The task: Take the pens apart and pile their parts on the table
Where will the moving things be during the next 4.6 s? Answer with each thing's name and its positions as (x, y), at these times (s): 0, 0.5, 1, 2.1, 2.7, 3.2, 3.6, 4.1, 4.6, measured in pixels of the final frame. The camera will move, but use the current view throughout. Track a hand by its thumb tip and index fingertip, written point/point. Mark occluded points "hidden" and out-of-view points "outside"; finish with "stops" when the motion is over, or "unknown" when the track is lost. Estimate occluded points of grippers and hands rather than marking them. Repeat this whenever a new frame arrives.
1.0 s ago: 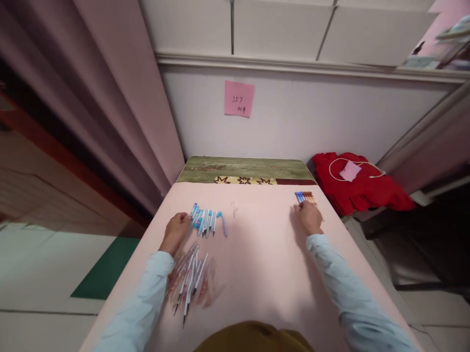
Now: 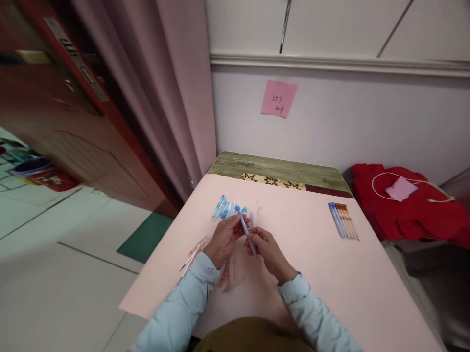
blue pen: (246, 231) (236, 233) (248, 227) (246, 228) (244, 229) (246, 232) (247, 229) stops
left hand: (241, 215)/(244, 216) (233, 211)/(235, 215) (235, 212)/(232, 218) (243, 216)/(249, 220) (246, 221)/(251, 224) unknown
right hand: (247, 233)/(247, 237) (240, 239)/(237, 250) (248, 228)/(243, 234) (245, 224)/(241, 233) (245, 225)/(243, 240) (245, 225)/(243, 235) (248, 221)/(243, 235) (247, 222)/(243, 236) (249, 229)/(251, 236)

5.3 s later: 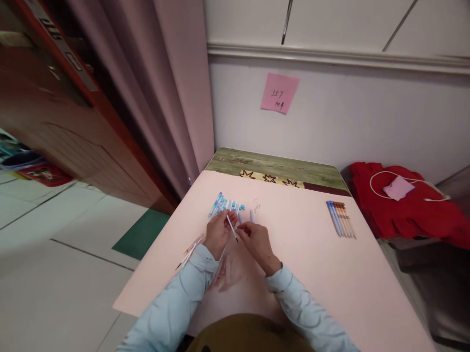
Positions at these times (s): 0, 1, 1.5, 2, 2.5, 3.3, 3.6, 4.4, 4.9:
blue pen: (333, 218) (333, 218) (333, 218) (333, 218) (333, 207) (299, 208) (246, 229) (256, 222) (262, 228)
translucent blue pen cap: hidden (237, 194) (262, 199) (257, 199) (251, 195) stops
left hand: (226, 209)/(228, 211) (235, 203)/(235, 206) (257, 206)/(257, 207) (251, 206)/(254, 203) (210, 209)/(209, 208) (232, 214)/(232, 216) (239, 209)/(239, 209) (248, 205)/(253, 207) (251, 200)/(254, 204)
right hand: (238, 228)/(237, 231) (256, 224)/(258, 223) (265, 207)/(263, 209) unknown

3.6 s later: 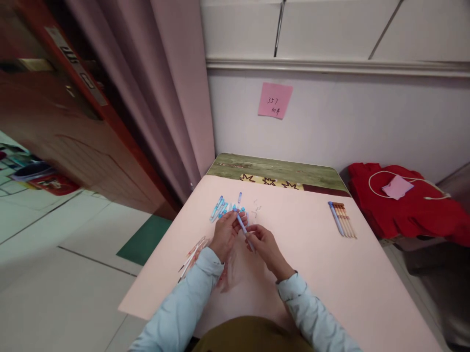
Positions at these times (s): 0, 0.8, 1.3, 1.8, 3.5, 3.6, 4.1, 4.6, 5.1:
blue pen: (244, 229) (253, 223) (258, 228) (260, 224) (268, 228) (267, 225) stops
translucent blue pen cap: (239, 198) (239, 198) (239, 198) (244, 194) (226, 194) stops
left hand: (238, 211)/(238, 211) (247, 207)/(252, 209) (250, 202)/(253, 206) (247, 202)/(245, 205) unknown
right hand: (246, 234)/(246, 236) (254, 230)/(252, 236) (256, 233)/(254, 233) (261, 228)/(259, 231) (267, 220)/(262, 229) (267, 219)/(260, 228) (258, 223)/(260, 231) (260, 218)/(255, 228) (264, 222)/(264, 228)

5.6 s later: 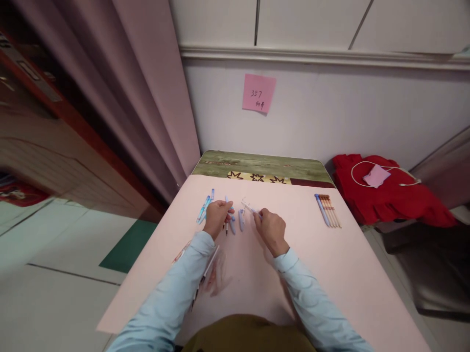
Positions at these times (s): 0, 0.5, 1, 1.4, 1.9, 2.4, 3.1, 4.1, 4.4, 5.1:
blue pen: (258, 214) (244, 222) hidden hidden hidden hidden hidden hidden hidden hidden
blue pen: (321, 209) (321, 209) (321, 209) (321, 209) (318, 205) (229, 236) (231, 235) (227, 236) (236, 231) (249, 217)
left hand: (233, 202)/(230, 208) (215, 209)/(212, 212) (211, 211)/(206, 215) (209, 211)/(206, 213) (191, 213)/(192, 215) (232, 216)/(236, 215) (234, 218)/(238, 223) (230, 215)/(232, 220) (219, 210)/(218, 218) (215, 216)/(212, 222)
right hand: (257, 215)/(261, 219) (248, 225)/(251, 233) (238, 223)/(239, 224) (314, 213)/(316, 215) (324, 216)/(329, 216) (236, 231)/(234, 236) (235, 230)/(237, 243) (232, 232)/(236, 238) (239, 228)/(236, 227) (259, 218)/(257, 218)

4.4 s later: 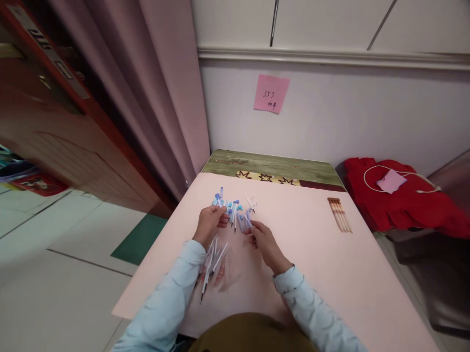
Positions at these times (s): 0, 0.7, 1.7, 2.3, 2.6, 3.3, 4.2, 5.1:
blue pen: (250, 226) (263, 214) (235, 212) hidden hidden hidden hidden hidden
brown and beige pen: (335, 214) (335, 214) (335, 214) (335, 214) (343, 207) (248, 232) (244, 233) (243, 229)
brown pen cap: hidden hidden hidden hidden hidden (239, 206) (227, 205) (225, 204)
left hand: (230, 207)/(228, 214) (224, 212)/(221, 218) (220, 212)/(219, 216) (224, 212)/(221, 217) (221, 215)/(218, 221) (244, 212)/(248, 214) (242, 216)/(245, 222) (239, 211)/(237, 218)
right hand: (248, 225)/(246, 225) (268, 217)/(265, 217) (236, 206)/(237, 206) (332, 213)/(337, 215) (337, 216)/(344, 217) (248, 229)/(246, 235) (243, 224)/(240, 238) (240, 233)/(249, 235)

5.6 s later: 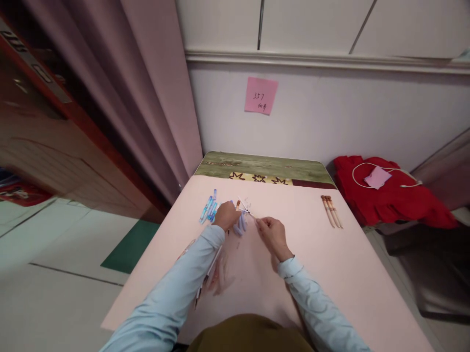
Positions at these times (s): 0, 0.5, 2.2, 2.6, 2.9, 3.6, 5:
brown pen cap: (238, 204) (246, 209) (246, 209) (246, 209) (246, 209) (246, 209) hidden
white pen refill: hidden hidden (244, 206) (243, 205) (257, 218) (243, 229) (244, 210)
left hand: (241, 214)/(238, 215) (239, 215)/(238, 223) (233, 201)/(238, 204) (227, 209)/(228, 211) (216, 214)/(218, 215) (242, 210)/(242, 217) (234, 230)/(243, 226)
right hand: (259, 220)/(259, 227) (257, 220)/(259, 223) (248, 200)/(250, 204) (254, 205)/(257, 209) (266, 225)/(268, 227) (246, 240)/(249, 247) (246, 212)/(246, 209)

